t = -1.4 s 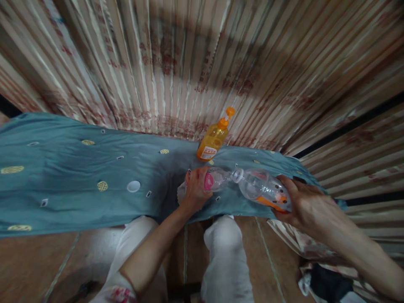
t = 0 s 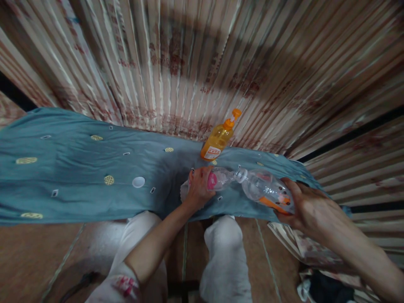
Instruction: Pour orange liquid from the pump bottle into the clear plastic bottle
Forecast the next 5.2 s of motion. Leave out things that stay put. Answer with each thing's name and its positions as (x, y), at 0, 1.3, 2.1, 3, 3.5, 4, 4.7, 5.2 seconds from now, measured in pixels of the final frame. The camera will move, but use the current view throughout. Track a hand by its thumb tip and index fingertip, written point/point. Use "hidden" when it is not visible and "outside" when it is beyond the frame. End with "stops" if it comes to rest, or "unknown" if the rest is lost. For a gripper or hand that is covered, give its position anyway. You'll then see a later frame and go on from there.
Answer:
right hand: (281, 205)/(279, 185) (278, 205)/(280, 181) (277, 205)/(280, 182) (271, 207)/(276, 183) (270, 208)/(275, 183) (272, 209)/(275, 185) (275, 208)/(279, 184) (276, 208)/(281, 185)

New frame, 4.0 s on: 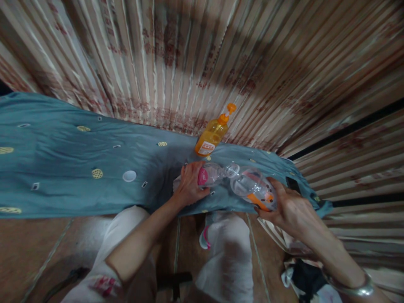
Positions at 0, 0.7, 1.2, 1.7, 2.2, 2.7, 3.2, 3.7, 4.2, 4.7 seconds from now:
clear plastic bottle with orange label: (252, 188) (255, 188) (257, 188) (258, 189) stops
right hand: (261, 203)/(265, 180) (264, 202)/(268, 180) (265, 202)/(271, 180) (267, 203)/(270, 181) (267, 202)/(270, 179) (270, 203)/(270, 181) (273, 204)/(271, 182) stops

